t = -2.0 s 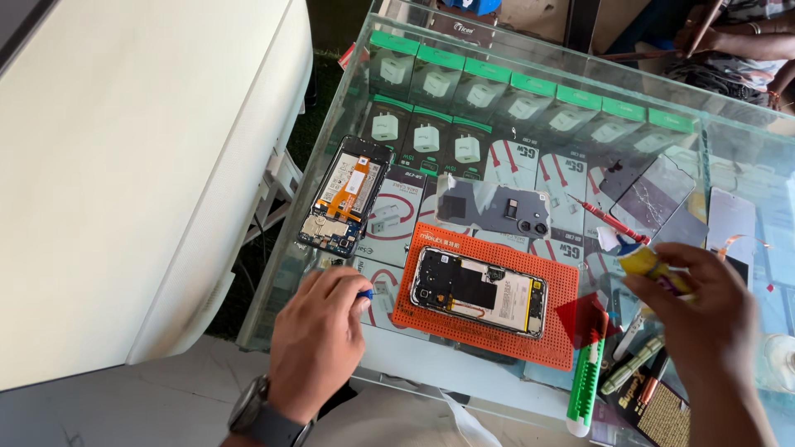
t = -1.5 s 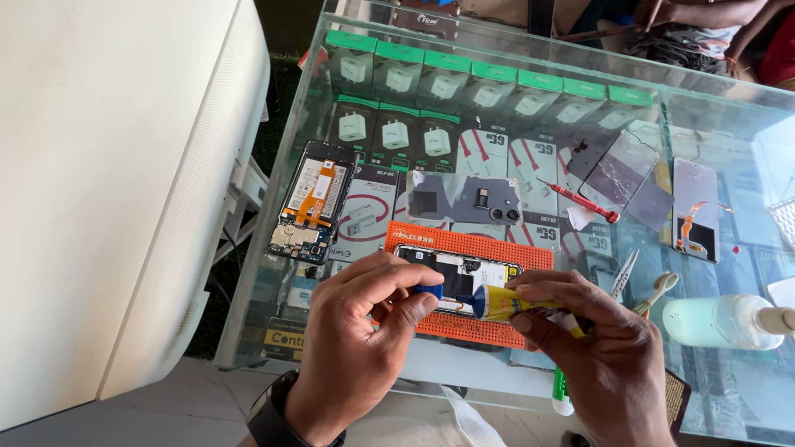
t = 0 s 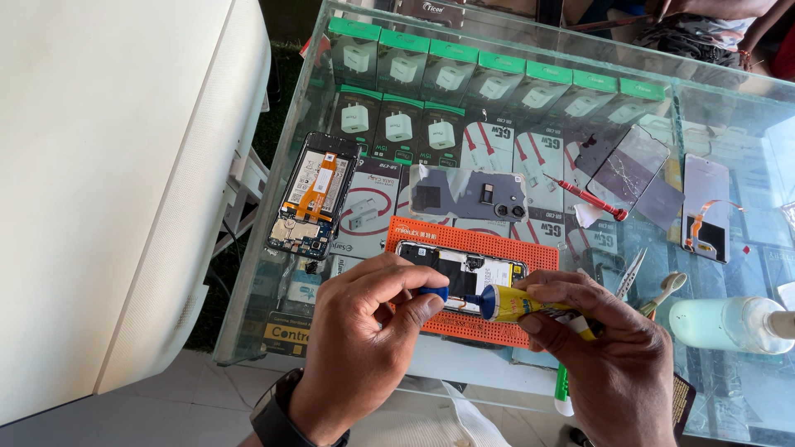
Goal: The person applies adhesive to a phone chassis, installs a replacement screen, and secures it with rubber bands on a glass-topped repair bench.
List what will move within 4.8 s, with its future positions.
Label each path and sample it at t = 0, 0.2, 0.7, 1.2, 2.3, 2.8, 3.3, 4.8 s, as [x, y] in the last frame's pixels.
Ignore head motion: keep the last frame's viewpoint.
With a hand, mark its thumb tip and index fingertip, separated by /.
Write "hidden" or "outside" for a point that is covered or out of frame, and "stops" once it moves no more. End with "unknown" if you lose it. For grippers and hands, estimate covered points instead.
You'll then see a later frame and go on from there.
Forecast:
yellow glue tube: [528, 307] [529, 308] [516, 324] [527, 322] [532, 326] [523, 327] [597, 241] [617, 241]
blue glue cap: [435, 293] [436, 295] [443, 301] [458, 304] [458, 305] [474, 318] [569, 217] [593, 209]
left hand: [440, 298]/[442, 285] [440, 300]/[441, 288] [437, 301]/[442, 302] [452, 305]/[448, 307] [446, 305]/[450, 309] [470, 318]/[477, 308] [412, 318]/[418, 278] [465, 217]/[466, 198]
right hand: [531, 323]/[534, 299] [529, 325]/[532, 300] [522, 337]/[533, 326] [535, 337]/[546, 319] [538, 337]/[551, 320] [525, 343]/[527, 316] [608, 232]/[611, 221] [486, 216]/[491, 197]

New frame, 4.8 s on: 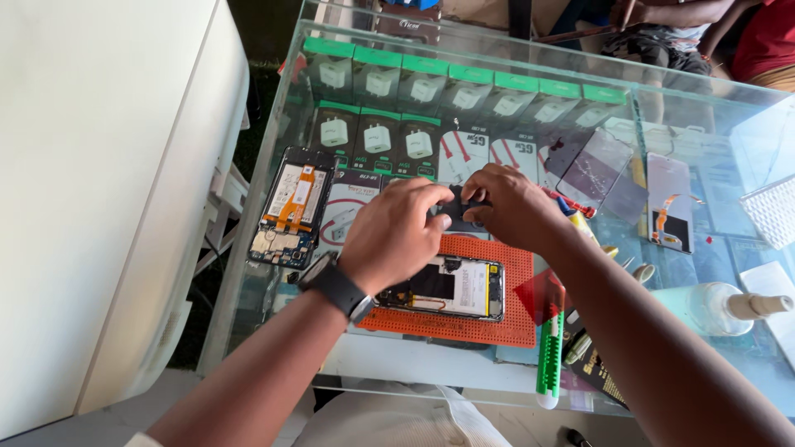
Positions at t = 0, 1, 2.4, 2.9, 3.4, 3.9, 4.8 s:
small SIM tray: hidden [458, 201] [495, 223] [502, 266] [515, 291] [519, 288] [521, 258]
left hand: [444, 218]/[445, 199] [448, 200]/[451, 192] [462, 226]/[492, 227] [382, 266]/[381, 233] [379, 287]/[365, 247] [367, 281]/[385, 243] [351, 264]/[372, 251]
right hand: [467, 218]/[471, 199] [464, 227]/[472, 202] [507, 221]/[495, 235] [523, 260]/[501, 264] [536, 288]/[512, 273] [543, 285]/[519, 275] [509, 225]/[514, 192]

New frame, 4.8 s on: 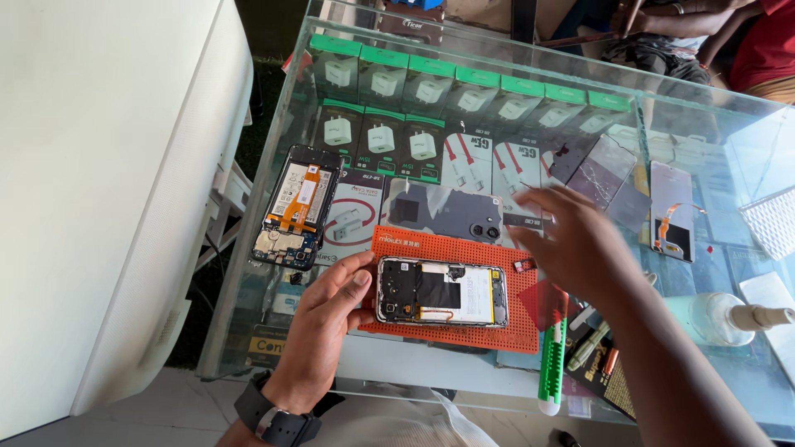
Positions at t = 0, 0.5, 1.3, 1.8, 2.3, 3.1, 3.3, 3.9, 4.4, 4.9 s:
phone back cover: [443, 211] [451, 208] [547, 256] [606, 280] [592, 284] [571, 295] [552, 249] [553, 285] [532, 340] [514, 289]
small white scrap: hidden hidden hidden hidden hidden hidden hidden hidden [554, 437] [538, 423]
left hand: [358, 269]/[377, 256] [372, 275]/[385, 259] [423, 285]/[411, 234] [551, 223]/[558, 194] [534, 213]/[549, 203] [513, 232]/[520, 237] [570, 324]/[577, 324] [398, 148]/[393, 124] [454, 337]/[515, 279] [504, 424]/[496, 285]
right hand: [515, 234]/[521, 200] [486, 243]/[487, 188] [571, 290]/[565, 281] [576, 321]/[576, 306] [569, 322]/[570, 309] [548, 331]/[548, 322] [549, 332]/[545, 315] [565, 338]/[574, 323] [552, 355]/[537, 318] [554, 400]/[536, 316]

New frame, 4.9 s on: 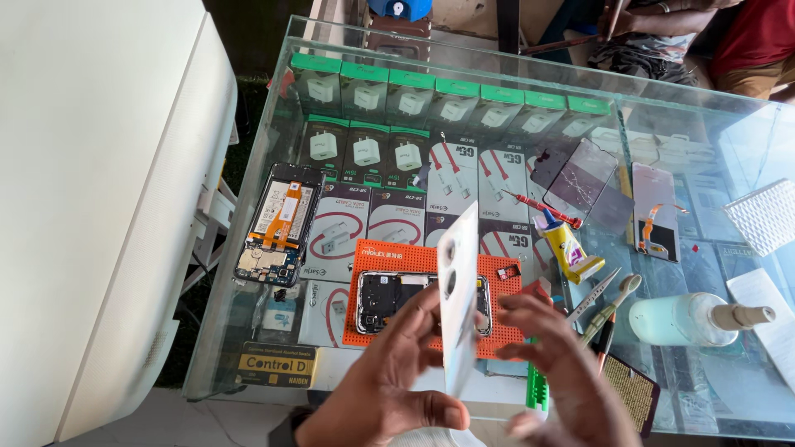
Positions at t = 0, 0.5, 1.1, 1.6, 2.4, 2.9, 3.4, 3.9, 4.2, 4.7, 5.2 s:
phone back cover: [458, 298] [448, 304] [490, 254] [424, 299] [424, 294] [425, 295] [426, 294] [427, 296] [428, 295] [428, 295] [434, 297]
small white scrap: [523, 425] [564, 181] stops
left hand: [477, 429]/[471, 289] [473, 408]/[456, 288] [346, 334]/[319, 261] [360, 343]/[349, 265] [362, 338]/[356, 267] [364, 329]/[360, 263] [354, 316]/[359, 261] [367, 319]/[376, 266] [366, 319]/[375, 264] [371, 319]/[378, 266] [380, 319]/[399, 284]
right hand: [530, 402]/[514, 317] [450, 399]/[467, 332] [539, 349]/[539, 281] [485, 334]/[461, 297] [483, 333]/[456, 296] [479, 333]/[458, 299] [480, 333]/[454, 297] [481, 333]/[459, 301] [481, 334]/[461, 304] [479, 335]/[455, 299] [482, 336]/[460, 293]

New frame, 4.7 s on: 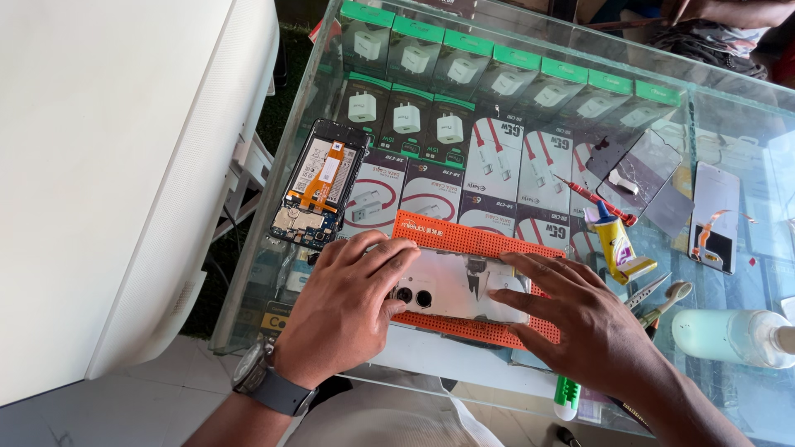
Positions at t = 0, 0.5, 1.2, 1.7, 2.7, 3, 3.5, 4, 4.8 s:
phone back cover: [462, 286] [468, 288] [473, 293] [479, 291] [458, 277] stops
left hand: [401, 303]/[416, 250] [411, 305]/[434, 270] [440, 309]/[463, 279] [441, 312]/[467, 286] [447, 343]/[476, 297] [460, 368]/[474, 301] [470, 369]/[476, 301] [476, 376]/[474, 297] [474, 375]/[474, 298]
right hand: [510, 332]/[489, 292] [512, 333]/[494, 287] [496, 333]/[490, 286] [501, 334]/[500, 280] [521, 340]/[495, 298] [485, 372]/[499, 310] [471, 371]/[512, 295] [482, 377]/[514, 306] [486, 384]/[518, 315]

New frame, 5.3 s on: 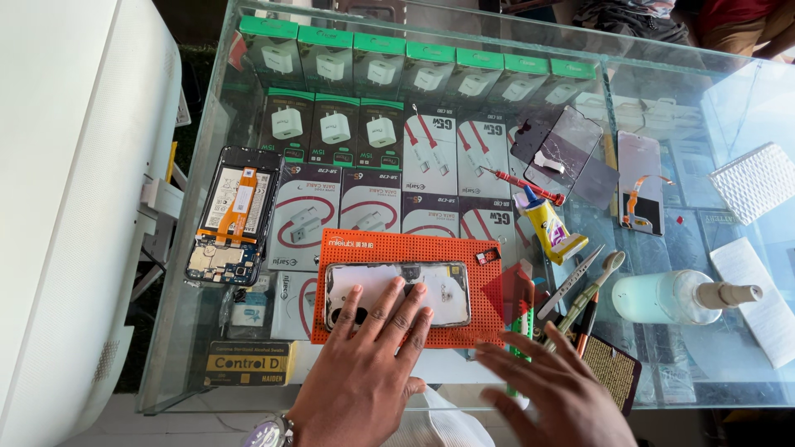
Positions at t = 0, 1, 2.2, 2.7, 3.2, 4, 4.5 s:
phone chassis with white battery: [397, 294] [395, 294] [398, 293] [399, 299] [390, 301] [405, 321] [381, 417]
phone back cover: [397, 292] [395, 292] [398, 290] [399, 297] [389, 299] [405, 319] [388, 417]
left hand: [428, 389]/[421, 311] [447, 385]/[458, 316] [426, 398]/[442, 318] [363, 317]/[389, 301] [340, 322]/[360, 275] [293, 332]/[291, 261] outside/[368, 422]
right hand: [488, 390]/[483, 346] [500, 366]/[463, 303] [467, 312]/[433, 261] [417, 333]/[404, 264] [413, 341]/[399, 268] [424, 383]/[425, 303] [483, 402]/[459, 347]

